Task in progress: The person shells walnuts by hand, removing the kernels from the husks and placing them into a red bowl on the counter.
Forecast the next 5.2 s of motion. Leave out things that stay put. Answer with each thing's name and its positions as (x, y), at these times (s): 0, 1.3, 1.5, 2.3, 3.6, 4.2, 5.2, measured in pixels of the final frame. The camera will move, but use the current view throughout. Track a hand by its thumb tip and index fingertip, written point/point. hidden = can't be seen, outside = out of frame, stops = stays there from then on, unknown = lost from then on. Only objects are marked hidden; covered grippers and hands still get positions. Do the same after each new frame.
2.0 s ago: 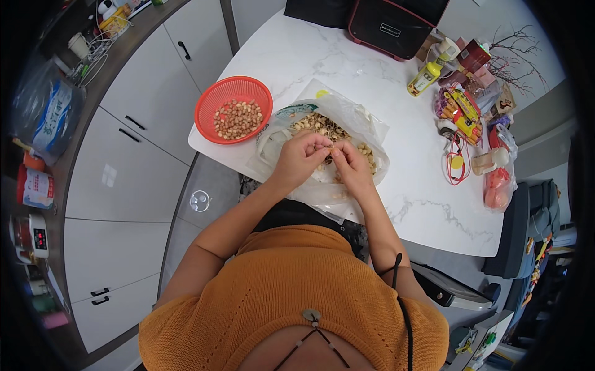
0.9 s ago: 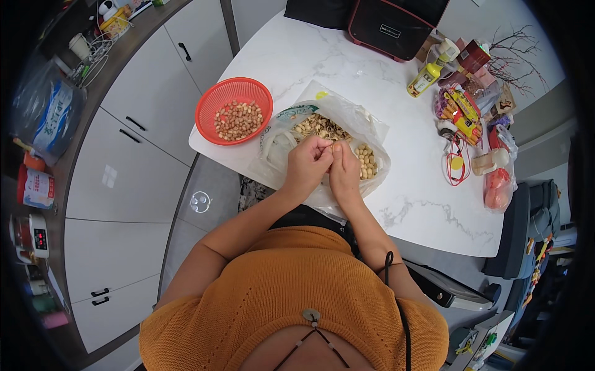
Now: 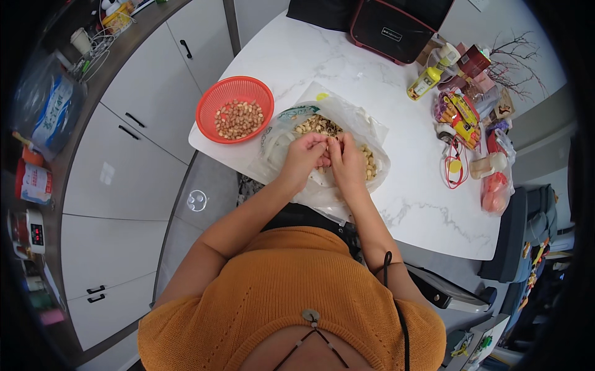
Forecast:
left hand: (325, 144)/(329, 140) (325, 143)/(332, 149) (325, 144)/(330, 149) (303, 122)/(306, 122) (312, 145)/(311, 139) (312, 147)/(314, 141) (319, 151)/(319, 143)
right hand: (333, 140)/(335, 143) (334, 152)/(336, 143) (331, 153)/(333, 144) (342, 151)/(342, 140) (340, 156)/(337, 140) (335, 155)/(334, 148) (338, 148)/(336, 148)

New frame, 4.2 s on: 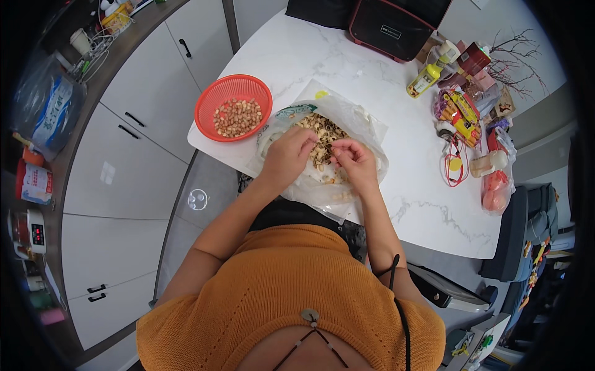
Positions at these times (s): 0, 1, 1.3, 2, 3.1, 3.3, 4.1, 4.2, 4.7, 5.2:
peanut pod: (334, 149) (330, 151) (328, 147) (333, 144) (331, 142) (328, 143) (329, 138) (330, 140) hidden hidden
left hand: (310, 144)/(312, 139) (317, 149)/(317, 141) (321, 152)/(322, 146) (312, 138)/(312, 131) (326, 149)/(328, 140) (326, 148)/(329, 140) (314, 135)/(322, 129) (312, 133)/(320, 126) (313, 132)/(319, 125) (314, 139)/(322, 132)
right hand: (334, 153)/(332, 146) (336, 146)/(335, 145) (330, 147)/(331, 146) (336, 144)/(329, 142) (337, 140)/(331, 132) (334, 141)/(331, 127) (334, 140)/(331, 134) (333, 143)/(332, 138) (344, 152)/(343, 145) (350, 163)/(356, 153)

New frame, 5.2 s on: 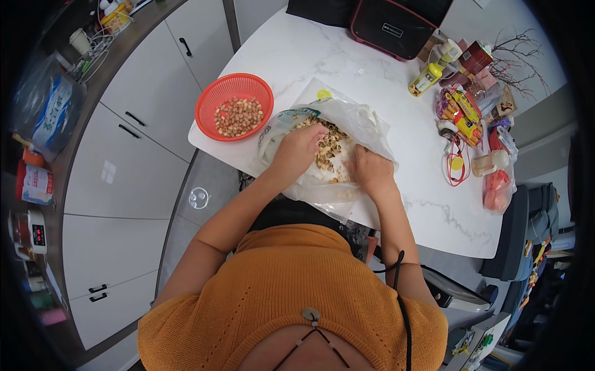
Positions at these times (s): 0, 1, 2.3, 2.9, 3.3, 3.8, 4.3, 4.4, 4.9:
left hand: (316, 138)/(324, 130) (307, 127)/(315, 120) (329, 149)/(331, 140) (326, 149)/(326, 147) (327, 148)/(328, 143) (327, 153)/(325, 150) stops
right hand: (352, 163)/(359, 152) (332, 151)/(327, 145) (341, 149)/(340, 147) (334, 149)/(331, 152) (336, 145)/(332, 149) (335, 145)/(330, 156) stops

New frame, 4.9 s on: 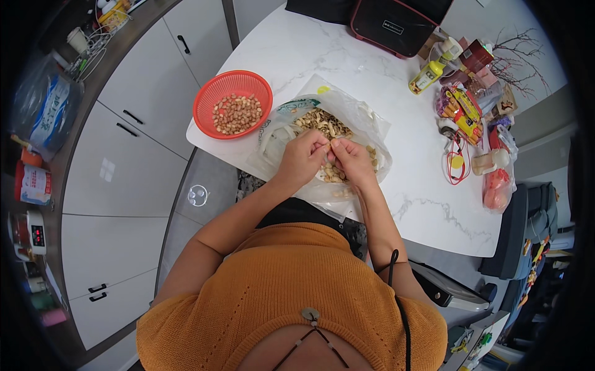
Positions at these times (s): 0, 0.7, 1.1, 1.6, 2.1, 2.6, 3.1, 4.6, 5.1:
left hand: (327, 148)/(325, 148) (310, 125)/(316, 125) (302, 123)/(307, 119) (297, 122)/(302, 115) (305, 123)/(315, 120) (246, 90)/(253, 84) (288, 108)/(292, 98) (325, 144)/(326, 139) (327, 145)/(326, 144)
right hand: (333, 140)/(330, 154) (341, 136)/(335, 138) (340, 146)/(338, 135) (326, 141)/(325, 136) (324, 136)/(324, 126) (332, 172)/(335, 163) (336, 157)/(332, 148) (333, 149)/(336, 141) (335, 146)/(333, 146)

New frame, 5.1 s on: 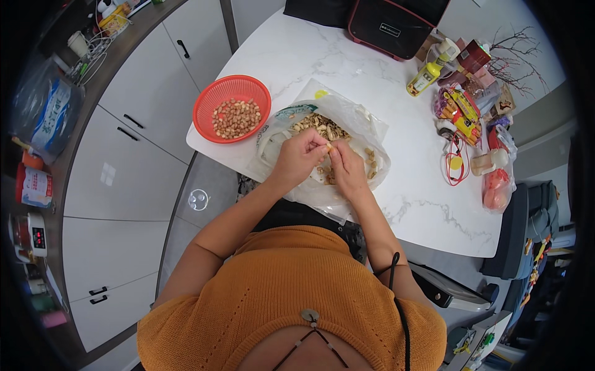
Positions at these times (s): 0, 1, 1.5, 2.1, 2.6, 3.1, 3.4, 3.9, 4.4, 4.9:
right hand: (333, 149)/(331, 149) (332, 146)/(330, 146) (330, 143)/(330, 147) (328, 141)/(331, 147) (325, 140)/(329, 146) (325, 139)/(326, 147) (332, 134)/(329, 150) stops

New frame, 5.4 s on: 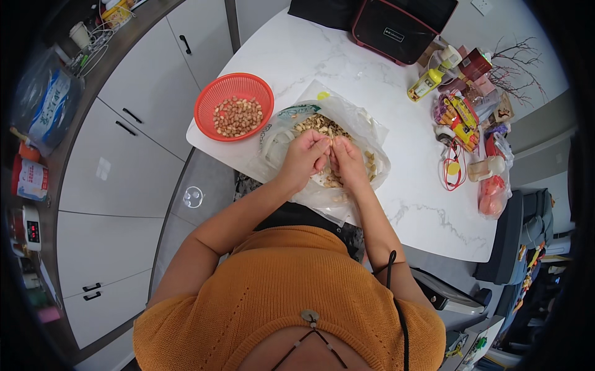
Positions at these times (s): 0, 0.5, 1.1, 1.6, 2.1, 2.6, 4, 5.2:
left hand: (326, 141)/(326, 145) (322, 134)/(323, 142) (332, 144)/(332, 139) (330, 145)/(328, 146) (328, 143)/(329, 143) (326, 142)/(327, 144) (325, 140)/(325, 142) (320, 133)/(327, 133)

